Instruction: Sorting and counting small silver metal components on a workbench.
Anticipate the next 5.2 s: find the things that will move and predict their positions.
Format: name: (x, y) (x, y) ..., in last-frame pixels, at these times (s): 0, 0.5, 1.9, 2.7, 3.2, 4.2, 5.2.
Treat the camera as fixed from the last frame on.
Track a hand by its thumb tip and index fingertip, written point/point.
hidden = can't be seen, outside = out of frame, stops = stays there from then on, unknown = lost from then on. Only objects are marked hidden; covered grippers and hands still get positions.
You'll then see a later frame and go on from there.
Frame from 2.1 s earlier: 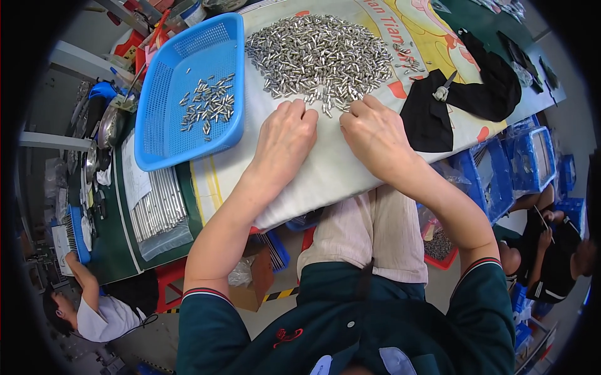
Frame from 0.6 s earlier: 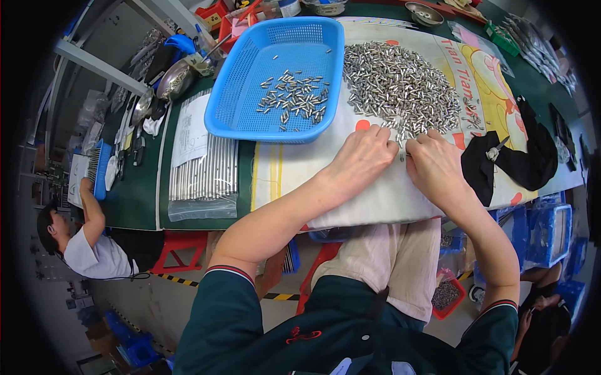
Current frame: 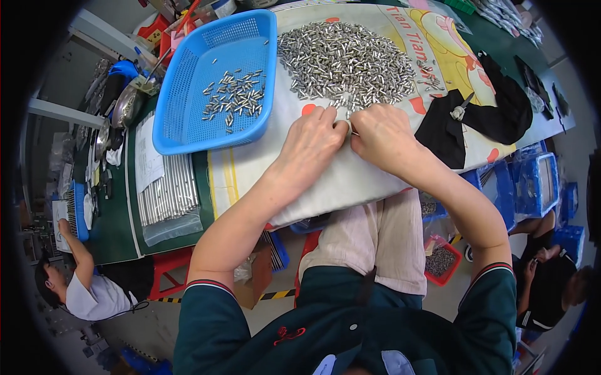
left hand: (329, 137)/(331, 134) (340, 129)/(343, 123) (335, 142)/(340, 138) (347, 125)/(353, 117) (349, 122)/(354, 114) (349, 127)/(356, 125) (351, 130)/(361, 126)
right hand: (359, 135)/(363, 131) (386, 110)/(387, 111) (377, 123)/(372, 122) (360, 127)/(359, 119) (361, 126)/(360, 119) (357, 136)/(362, 133) (357, 138)/(366, 133)

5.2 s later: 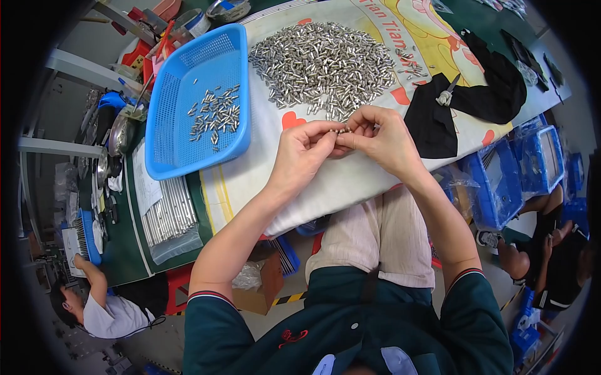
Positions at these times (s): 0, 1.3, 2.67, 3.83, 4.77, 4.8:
right hand: (340, 140)/(349, 133) (338, 141)/(351, 140) (342, 138)/(347, 132) (347, 129)/(346, 137) (343, 126)/(342, 128) (343, 126)/(342, 128)

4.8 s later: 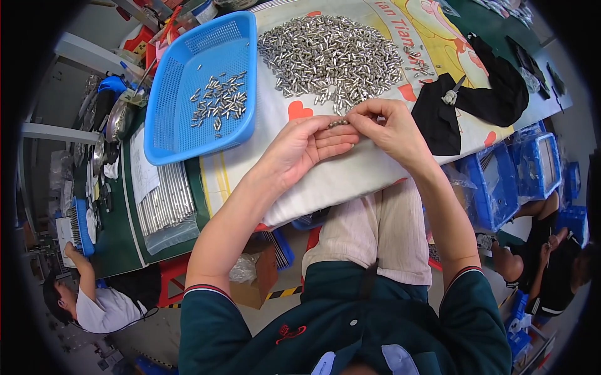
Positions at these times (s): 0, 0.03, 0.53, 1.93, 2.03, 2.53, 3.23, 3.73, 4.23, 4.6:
bunch of small silver metal pins: (338, 123) (338, 123) (339, 121) (340, 124) (340, 124) (339, 124) (339, 129) (318, 137) (321, 132) (325, 134)
left hand: (324, 115)/(342, 123) (323, 116)/(342, 123) (324, 115)/(340, 123) (330, 115)/(345, 127) (331, 116)/(345, 127) (331, 116)/(341, 124) (332, 117)/(345, 127) (316, 106)/(343, 121) (299, 90)/(346, 116) (293, 87)/(353, 120)
right hand: (350, 118)/(348, 120) (350, 118)/(348, 120) (349, 117)/(347, 120) (349, 129)/(349, 128) (348, 129)/(350, 128) (350, 129)/(348, 121) (343, 128)/(339, 115) (339, 117)/(333, 113) (348, 120)/(341, 113) (336, 132)/(332, 124)

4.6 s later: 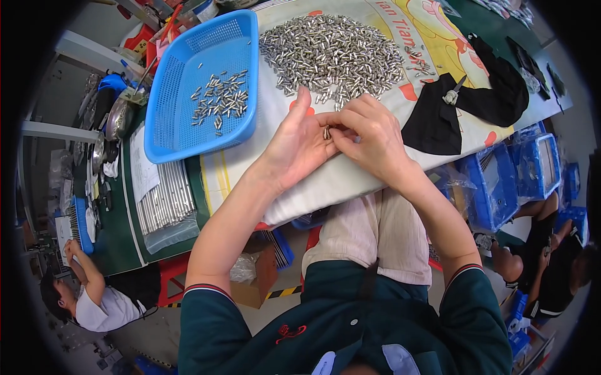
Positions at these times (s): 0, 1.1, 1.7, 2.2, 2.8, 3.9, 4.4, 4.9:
bunch of small silver metal pins: (327, 133) hidden hidden hidden (322, 123) (337, 121) (339, 120) (322, 134)
left hand: (296, 85)/(356, 119) (331, 112)/(336, 118) (334, 116)/(336, 124) (332, 110)/(334, 125) (311, 97)/(338, 104) (329, 110)/(335, 122) (329, 111)/(335, 124) (325, 112)/(337, 121)
right hand: (338, 131)/(334, 123) (343, 121)/(338, 113) (348, 122)/(340, 121) (345, 121)/(341, 118) (391, 88)/(391, 78) (343, 118)/(336, 113) (342, 117)/(337, 116) (391, 89)/(393, 89)

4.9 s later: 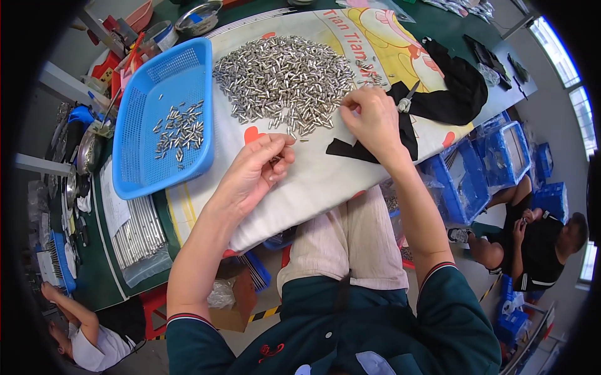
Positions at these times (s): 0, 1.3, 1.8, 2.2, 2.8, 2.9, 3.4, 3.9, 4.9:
bunch of small silver metal pins: (276, 158) (284, 152) (283, 155) (286, 150) (291, 143) (290, 141) (291, 138) (296, 140) (298, 146)
left hand: (277, 137)/(290, 144) (251, 115)/(296, 128) (249, 114)/(295, 127) (277, 133)/(298, 135) (281, 141)/(285, 135) (280, 140)/(284, 133) (286, 141)/(290, 133) (289, 148)/(293, 137) (292, 152)/(297, 141)
right hand: (342, 106)/(343, 105) (296, 151)/(289, 145) (294, 157)/(291, 153) (298, 150)/(295, 146) (298, 148)/(300, 142) (298, 146)/(299, 141) (296, 143)/(297, 139) (302, 141)/(298, 141) (303, 145)/(300, 148)

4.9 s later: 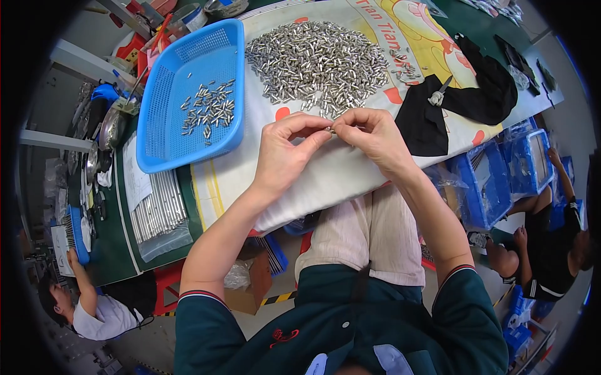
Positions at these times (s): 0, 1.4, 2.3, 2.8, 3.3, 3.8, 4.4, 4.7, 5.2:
left hand: (323, 135)/(328, 125) (321, 129)/(319, 116) (321, 134)/(321, 127) (310, 140)/(313, 134) (305, 142)/(308, 139) (306, 130)/(307, 126) (319, 120)/(322, 110) (319, 122)/(323, 111) (318, 127)/(327, 122)
right hand: (335, 129)/(331, 132) (351, 125)/(351, 123) (353, 114)/(357, 112) (349, 115)/(351, 114) (347, 124)/(343, 120) (340, 123)/(339, 119) (335, 124)/(334, 116) (333, 126)/(336, 122) (328, 133)/(334, 130)

